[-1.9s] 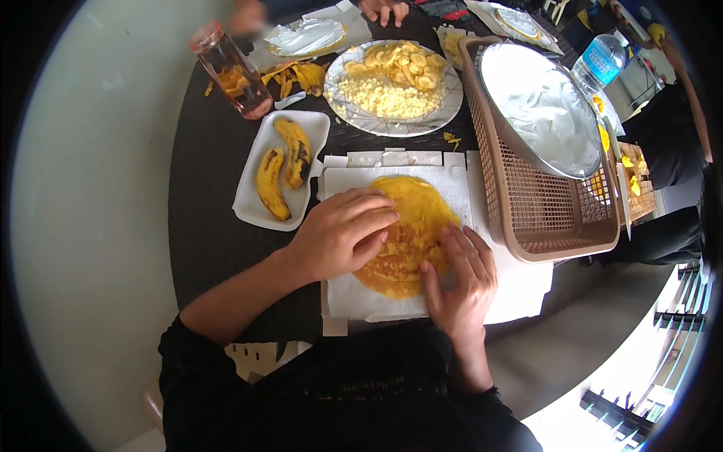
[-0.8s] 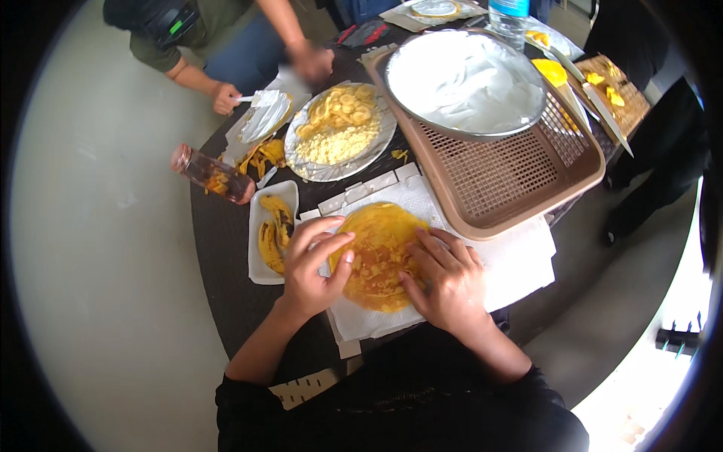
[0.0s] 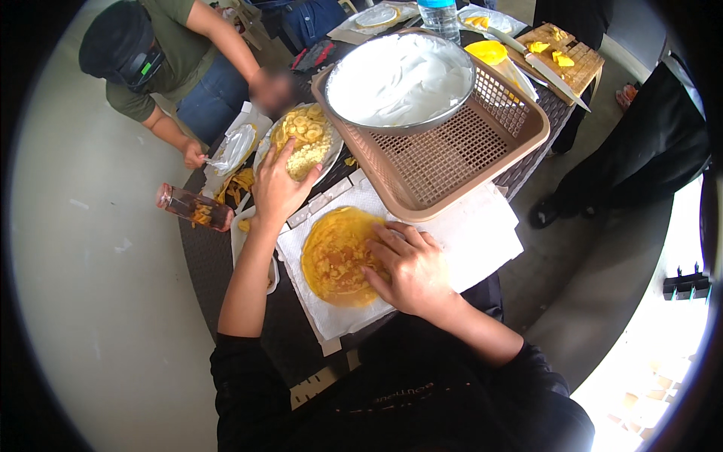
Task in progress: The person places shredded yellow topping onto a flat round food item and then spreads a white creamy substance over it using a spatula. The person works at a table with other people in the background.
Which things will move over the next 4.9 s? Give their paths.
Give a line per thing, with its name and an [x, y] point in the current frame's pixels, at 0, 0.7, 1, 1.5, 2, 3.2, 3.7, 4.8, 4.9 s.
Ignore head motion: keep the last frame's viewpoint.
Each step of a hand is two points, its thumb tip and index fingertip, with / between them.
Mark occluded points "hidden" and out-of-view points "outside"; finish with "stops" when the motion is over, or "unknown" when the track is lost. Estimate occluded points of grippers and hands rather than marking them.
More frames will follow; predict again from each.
left hand: [316, 166]/[290, 139] [310, 165]/[295, 152] [303, 166]/[297, 153] [292, 160]/[292, 152] [283, 154]/[284, 143] [301, 165]/[292, 156] [299, 170]/[295, 157] [282, 159]/[286, 146] [283, 160]/[286, 148]

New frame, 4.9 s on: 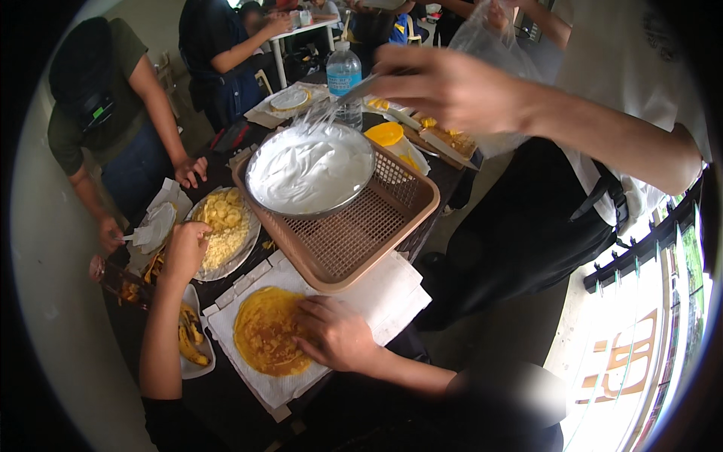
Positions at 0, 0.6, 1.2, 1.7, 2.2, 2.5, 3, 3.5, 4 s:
left hand: [206, 241]/[208, 228] [200, 238]/[206, 225] [228, 244]/[217, 236] [210, 241]/[216, 238] [206, 233]/[206, 222] [206, 234]/[206, 223] [199, 241]/[202, 226] stops

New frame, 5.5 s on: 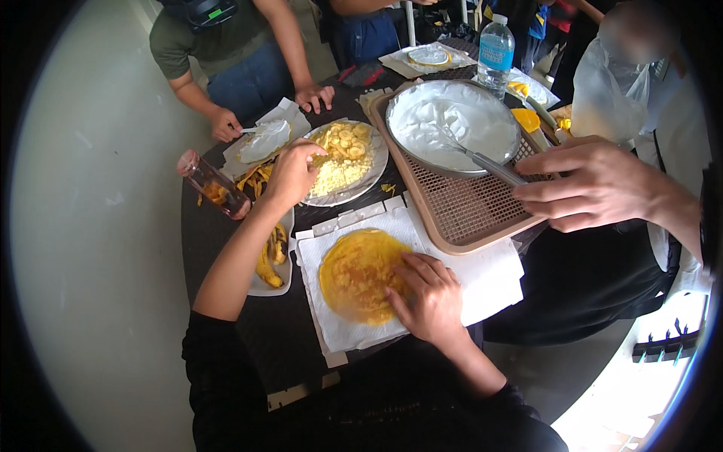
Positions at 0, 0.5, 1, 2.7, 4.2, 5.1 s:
left hand: [310, 167]/[320, 153] [316, 169]/[324, 156] [312, 169]/[317, 159] [283, 177]/[289, 174] [307, 186]/[308, 176] [314, 175]/[313, 172]

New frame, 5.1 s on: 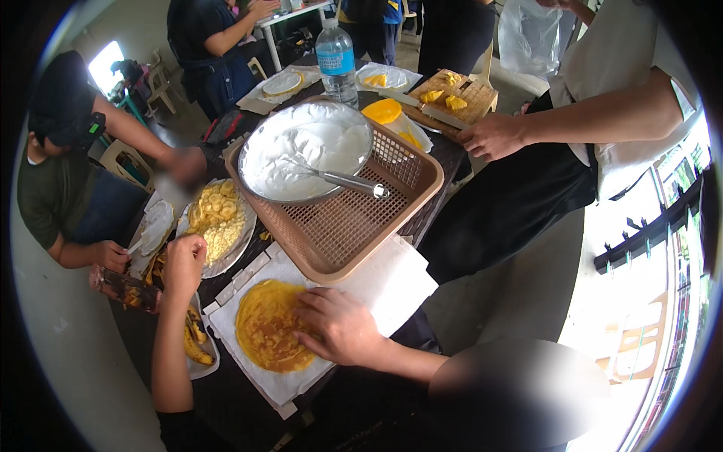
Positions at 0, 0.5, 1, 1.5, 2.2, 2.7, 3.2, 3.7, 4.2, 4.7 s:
metal whisk: [328, 176] [328, 176] [328, 176] [328, 176] [328, 176] [328, 176] [337, 176] [340, 141] [344, 156] [356, 151]
left hand: [203, 247]/[201, 245] [198, 250]/[198, 247] [198, 243]/[196, 240] [204, 245]/[203, 238] [202, 243]/[201, 237] [205, 240]/[201, 225] [212, 283]/[204, 266] [195, 285]/[187, 269] [204, 283]/[197, 266] [207, 280]/[199, 265]
right hand: [299, 333]/[300, 312] [298, 335]/[300, 311] [302, 335]/[302, 312] [307, 332]/[304, 310] [304, 335]/[302, 313] [318, 328]/[312, 304] [360, 192]/[380, 168] [357, 162]/[371, 150] [372, 167]/[383, 157] [380, 168]/[392, 160]

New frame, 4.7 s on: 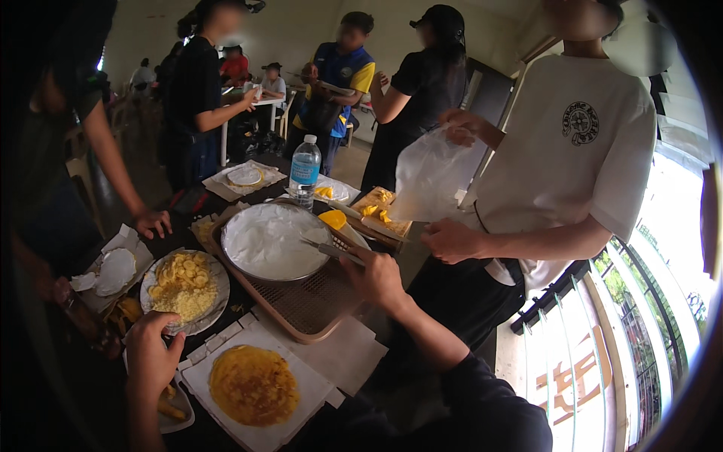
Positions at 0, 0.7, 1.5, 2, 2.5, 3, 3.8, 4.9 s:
metal whisk: [323, 247] [320, 255] [328, 246] [328, 251] [338, 263] [327, 260] [305, 254] [305, 254]
right hand: [341, 262]/[347, 257] [339, 266]/[347, 262] [346, 256]/[353, 252] [345, 256]/[354, 248] [346, 269]/[352, 249] [348, 264]/[350, 250] [299, 385]/[303, 376] [300, 367]/[279, 346]

